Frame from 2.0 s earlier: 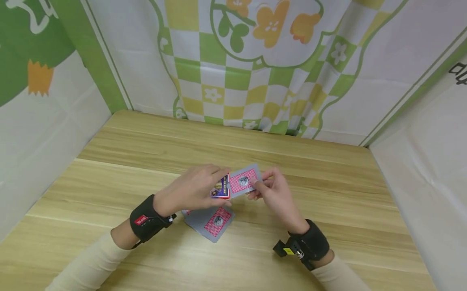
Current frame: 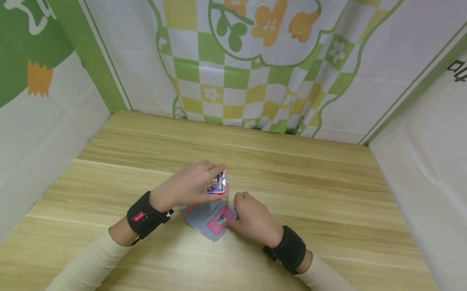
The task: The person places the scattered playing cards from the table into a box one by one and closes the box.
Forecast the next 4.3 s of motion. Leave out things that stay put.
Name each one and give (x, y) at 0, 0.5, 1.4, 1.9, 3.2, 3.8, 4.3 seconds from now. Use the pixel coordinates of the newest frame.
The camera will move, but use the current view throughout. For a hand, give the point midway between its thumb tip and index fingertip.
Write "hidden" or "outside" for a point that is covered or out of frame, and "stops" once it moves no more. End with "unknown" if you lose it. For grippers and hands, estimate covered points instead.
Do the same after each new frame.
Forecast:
purple and red card box: (215, 183) (215, 183) (216, 185) (218, 184) (224, 191) (205, 176) (189, 162)
red-backed playing card: (221, 220) (223, 216) (248, 185) (244, 181) (236, 190) hidden hidden
left hand: (219, 182) (219, 182) (221, 184) (224, 185) (226, 190) (209, 176) (193, 164)
right hand: (224, 216) (226, 215) (246, 183) (240, 183) (228, 192) (220, 213) (224, 211)

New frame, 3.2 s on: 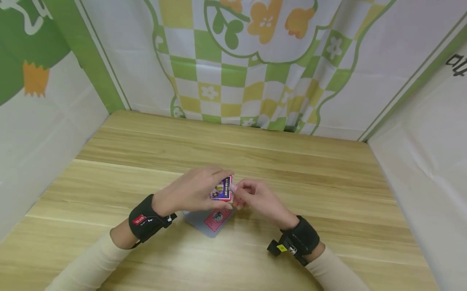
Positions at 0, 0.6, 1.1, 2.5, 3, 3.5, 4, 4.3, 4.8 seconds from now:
purple and red card box: (222, 189) (203, 175) (186, 161) (195, 167) (198, 170) (193, 165) stops
red-backed playing card: (218, 217) (218, 216) (218, 217) (205, 163) (207, 168) hidden hidden hidden hidden
red-backed playing card: hidden hidden hidden (214, 218) (214, 218) (214, 218) (214, 216) (215, 207) (222, 174)
left hand: (224, 189) (207, 175) (191, 162) (199, 167) stops
right hand: (226, 191) (219, 212) (222, 210) (207, 164) (202, 168) (215, 209) (217, 211) (216, 203) (220, 171)

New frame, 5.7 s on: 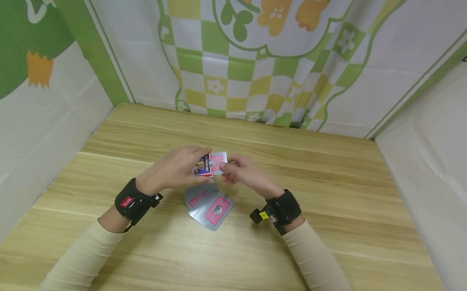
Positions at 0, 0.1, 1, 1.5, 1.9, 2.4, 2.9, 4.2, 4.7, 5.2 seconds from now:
red-backed playing card: (217, 210) (217, 210) (217, 210) (219, 207) (218, 198) (230, 175) (232, 165) (220, 169) hidden hidden
right hand: (214, 166) (217, 165) (216, 197) (219, 200) (218, 193) (229, 170) (230, 162) (213, 172) (217, 188) (218, 202)

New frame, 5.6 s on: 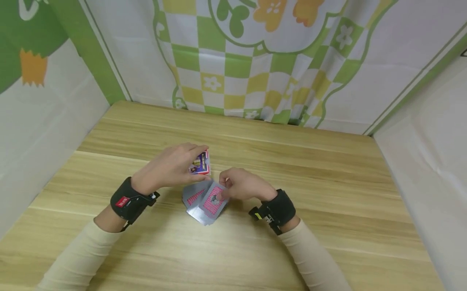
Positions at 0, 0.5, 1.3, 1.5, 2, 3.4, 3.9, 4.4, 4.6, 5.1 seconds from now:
red-backed playing card: (215, 200) (227, 173) (215, 162) (213, 162) (216, 164) hidden hidden hidden hidden hidden
red-backed playing card: hidden (214, 204) (214, 204) (214, 204) (214, 204) (224, 174) (229, 160) (222, 159) (218, 159) (216, 165)
right hand: (217, 193) (227, 169) (214, 161) (211, 161) (213, 168) (218, 170) (223, 158) (214, 158) (219, 155) (212, 166)

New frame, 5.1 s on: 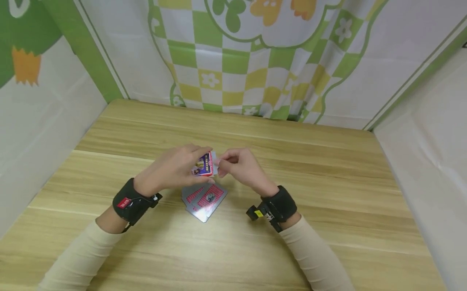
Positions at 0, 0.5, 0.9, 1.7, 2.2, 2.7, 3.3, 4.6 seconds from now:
red-backed playing card: (209, 200) (209, 200) (210, 199) (214, 189) (225, 161) (222, 154) (213, 161) hidden
right hand: (211, 164) (210, 165) (210, 182) (216, 176) (230, 152) (229, 149) (217, 161) (209, 197)

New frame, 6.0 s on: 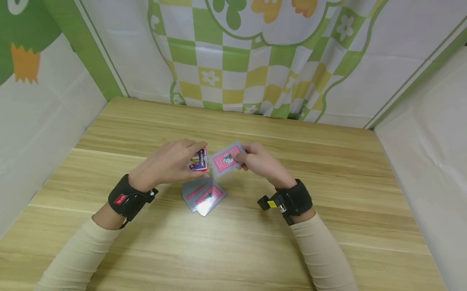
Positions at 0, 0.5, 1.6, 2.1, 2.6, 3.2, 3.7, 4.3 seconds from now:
red-backed playing card: (228, 159) (219, 157) (211, 160) hidden hidden hidden hidden hidden
red-backed playing card: (209, 197) (209, 197) (209, 197) (209, 197) (211, 195) (229, 162) (226, 159) (220, 152)
right hand: (227, 157) (216, 157) (209, 164) (211, 196) (215, 190) (228, 156) (225, 153) (216, 152)

